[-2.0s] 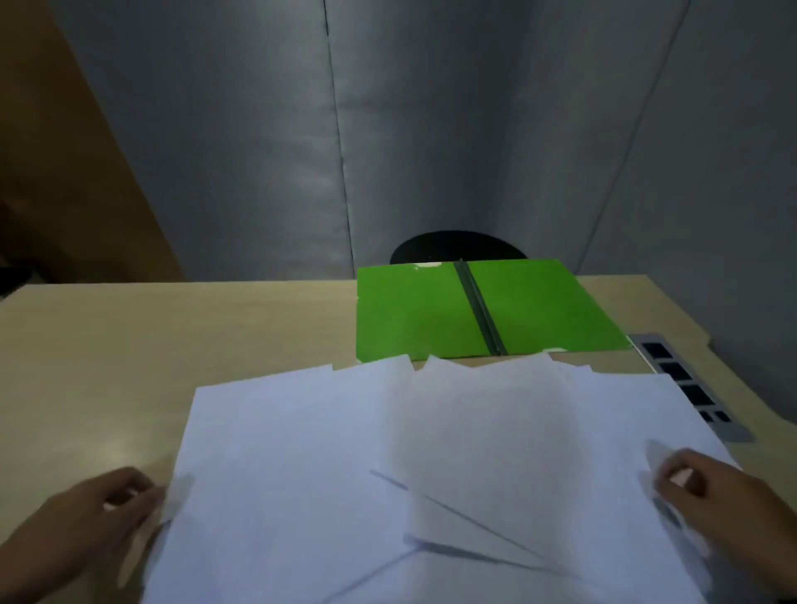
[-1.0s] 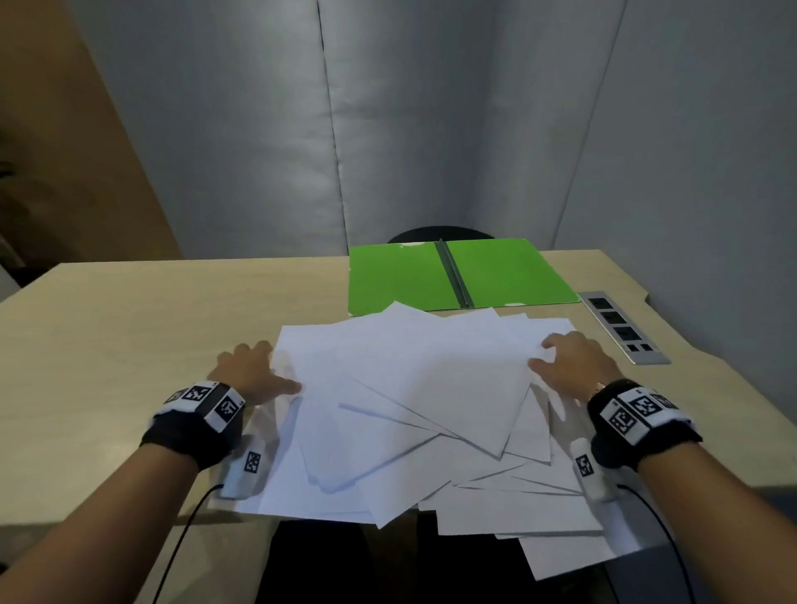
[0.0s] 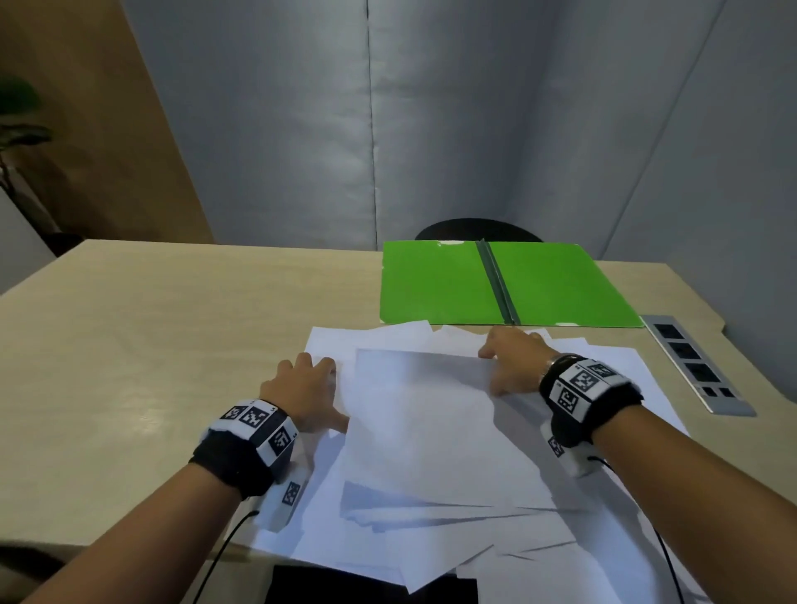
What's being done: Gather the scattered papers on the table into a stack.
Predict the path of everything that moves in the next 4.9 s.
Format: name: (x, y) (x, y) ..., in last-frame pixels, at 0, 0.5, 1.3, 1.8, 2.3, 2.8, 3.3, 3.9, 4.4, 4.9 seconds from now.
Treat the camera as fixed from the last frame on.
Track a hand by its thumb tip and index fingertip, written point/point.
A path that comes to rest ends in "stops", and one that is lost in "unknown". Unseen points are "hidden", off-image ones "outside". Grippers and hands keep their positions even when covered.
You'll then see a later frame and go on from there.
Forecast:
white paper sheets: (436, 442) (433, 441) (422, 440) (425, 438) (427, 423) (477, 431) (481, 428) (504, 417) (482, 417) (478, 437)
left hand: (355, 428)/(332, 375) (324, 444)/(324, 359) (314, 445)/(321, 355) (319, 431)/(342, 381) (366, 368)/(358, 325) (362, 408)/(349, 367) (380, 436)/(396, 386) (375, 444)/(367, 376) (323, 385)/(333, 350) (370, 439)/(369, 409)
right hand: (500, 387)/(491, 379) (483, 396)/(455, 351) (484, 395)/(456, 347) (483, 396)/(440, 338) (482, 362)/(477, 348) (568, 410)/(570, 395) (567, 390)/(571, 388) (627, 397)/(618, 378) (591, 412)/(579, 394) (561, 435)/(559, 415)

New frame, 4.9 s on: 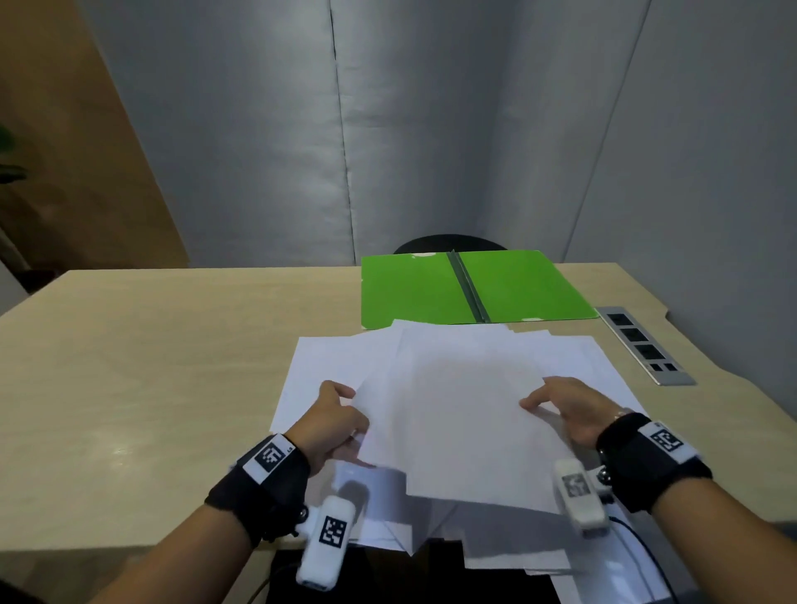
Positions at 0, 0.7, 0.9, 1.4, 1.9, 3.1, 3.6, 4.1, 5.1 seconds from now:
white paper sheets: (458, 423) (469, 423) (472, 426) (460, 430) (435, 428) (438, 422) (435, 427) (430, 428) (435, 376)
left hand: (359, 426)/(356, 401) (382, 403)/(329, 372) (364, 392)/(300, 360) (344, 389)/(310, 365) (346, 403)/(331, 405) (388, 355)/(361, 357) (379, 379)/(362, 350) (367, 395)/(352, 343) (358, 341)/(346, 327)
right hand: (528, 411)/(527, 396) (555, 383)/(584, 396) (552, 388)/(590, 386) (539, 382)/(565, 388) (523, 378)/(546, 387) (476, 359)/(503, 361) (473, 381)/(500, 360) (464, 384)/(475, 381) (482, 355)/(470, 332)

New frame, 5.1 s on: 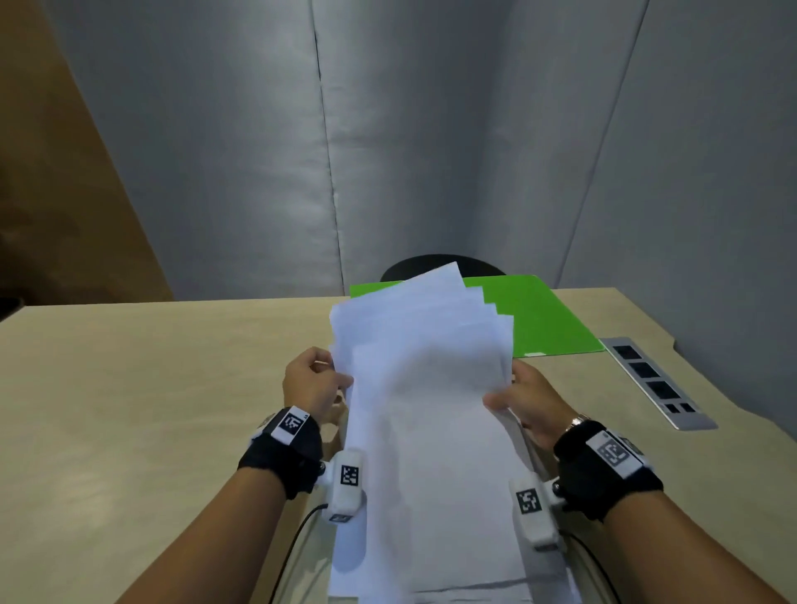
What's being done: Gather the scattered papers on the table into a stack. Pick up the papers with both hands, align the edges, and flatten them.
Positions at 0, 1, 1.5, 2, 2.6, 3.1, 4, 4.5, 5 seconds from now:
white paper sheets: (436, 430) (438, 413) (459, 292) (448, 301) (442, 323) (444, 310) (446, 320) (442, 328) (447, 293)
left hand: (348, 389)/(335, 374) (324, 299)/(312, 315) (359, 251)/(413, 280) (397, 308)/(381, 268) (400, 317)/(379, 272) (399, 298)/(383, 257) (401, 306)/(377, 265) (394, 320)/(388, 287) (390, 293)/(391, 275)
right hand: (488, 405)/(473, 377) (493, 393)/(483, 365) (524, 291)/(530, 260) (508, 307)/(518, 268) (502, 328)/(500, 291) (503, 299)/(504, 264) (504, 321)/(506, 297) (495, 324)/(490, 303) (520, 249)/(545, 162)

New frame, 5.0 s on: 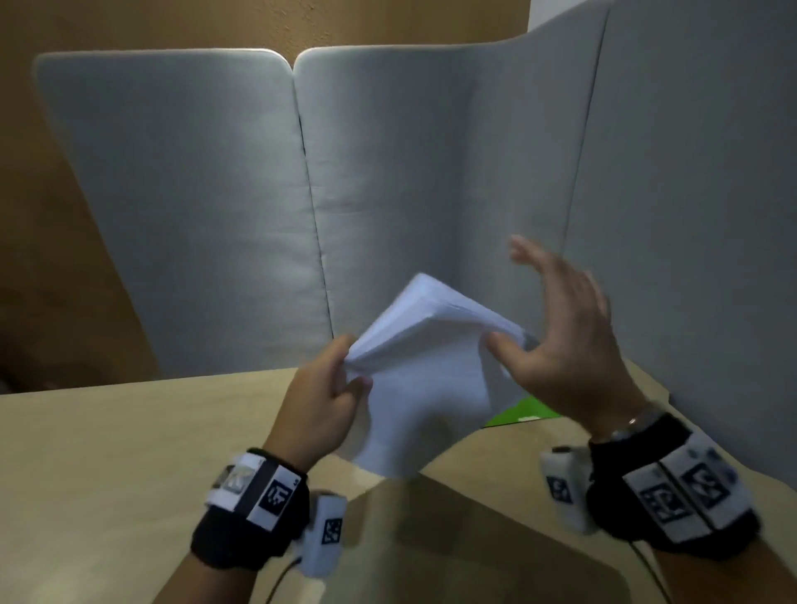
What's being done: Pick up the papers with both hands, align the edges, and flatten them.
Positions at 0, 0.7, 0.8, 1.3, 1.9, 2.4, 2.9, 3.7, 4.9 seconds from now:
white paper sheets: (423, 380) (422, 403) (424, 427) (430, 404) (431, 419) (431, 426) (429, 424) (421, 380) (428, 399)
left hand: (367, 378)/(367, 360) (344, 394)/(337, 384) (353, 415)/(342, 397) (358, 417)/(338, 376) (348, 420)/(336, 383) (355, 427)/(350, 396) (361, 442)/(354, 410) (373, 391)/(366, 360) (386, 412)/(379, 373)
right hand: (492, 335)/(507, 250) (517, 369)/(506, 363) (501, 394)/(502, 381) (504, 417)/(502, 388) (507, 412)/(510, 373) (509, 418)/(503, 401) (503, 412)/(500, 396) (467, 382)/(469, 365) (475, 407)/(474, 394)

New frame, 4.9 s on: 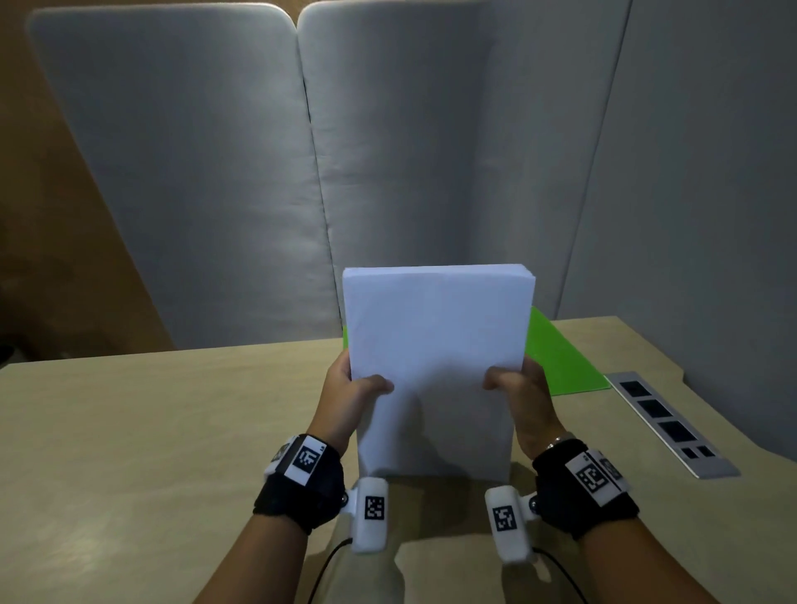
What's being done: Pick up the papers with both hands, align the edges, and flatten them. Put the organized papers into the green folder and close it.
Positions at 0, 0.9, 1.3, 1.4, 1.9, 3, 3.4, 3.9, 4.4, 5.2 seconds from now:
white paper sheets: (437, 374) (444, 320) (438, 368) (438, 364) (437, 370) (505, 377) (450, 427) (446, 438) (446, 447) (449, 449)
green folder: (557, 356) (557, 356) (557, 356) (557, 356) (557, 356) (400, 427) (368, 465) stops
left hand: (394, 386)/(386, 347) (392, 377)/(389, 343) (394, 380)/(381, 343) (394, 361)/(383, 331) (392, 391)/(385, 358) (367, 478)/(354, 464) (338, 536)/(339, 472) (370, 536)/(378, 468) (382, 538)/(385, 508) (312, 469)/(281, 443)
right hand: (485, 383)/(484, 369) (482, 375)/(478, 369) (490, 372)/(491, 357) (489, 357)/(490, 345) (481, 387)/(478, 372) (554, 384)/(548, 360) (497, 429)/(488, 415) (493, 437)/(490, 428) (488, 436)/(490, 429) (540, 444)/(519, 429)

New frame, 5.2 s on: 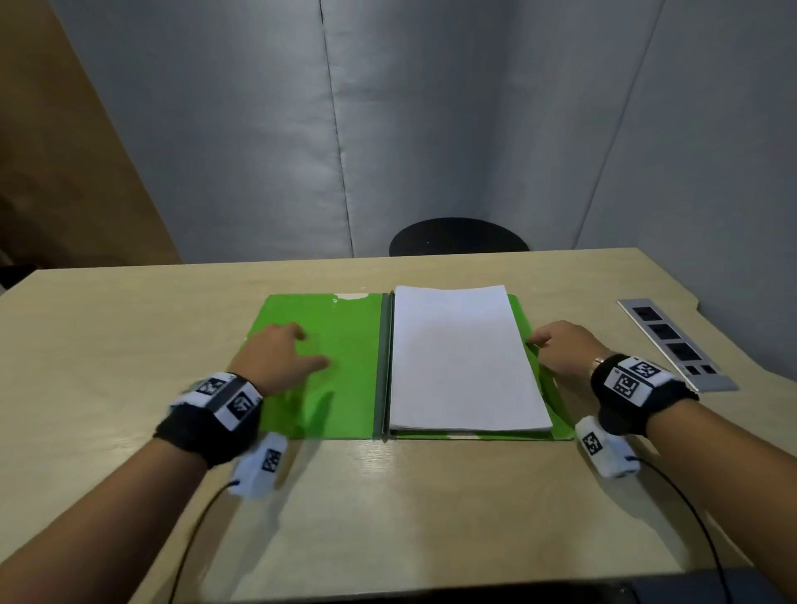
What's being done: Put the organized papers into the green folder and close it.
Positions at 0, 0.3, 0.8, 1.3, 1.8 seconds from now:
green folder: (385, 361) (384, 361) (400, 357) (470, 360) (484, 340)
left hand: (334, 363)/(304, 342) (284, 406)/(225, 373) (331, 251)/(327, 210) (453, 402)/(433, 364) (453, 418)/(442, 341)
right hand: (549, 355)/(529, 343) (531, 366)/(525, 345) (530, 351)/(528, 349) (538, 354)/(536, 338) (537, 407)/(522, 362)

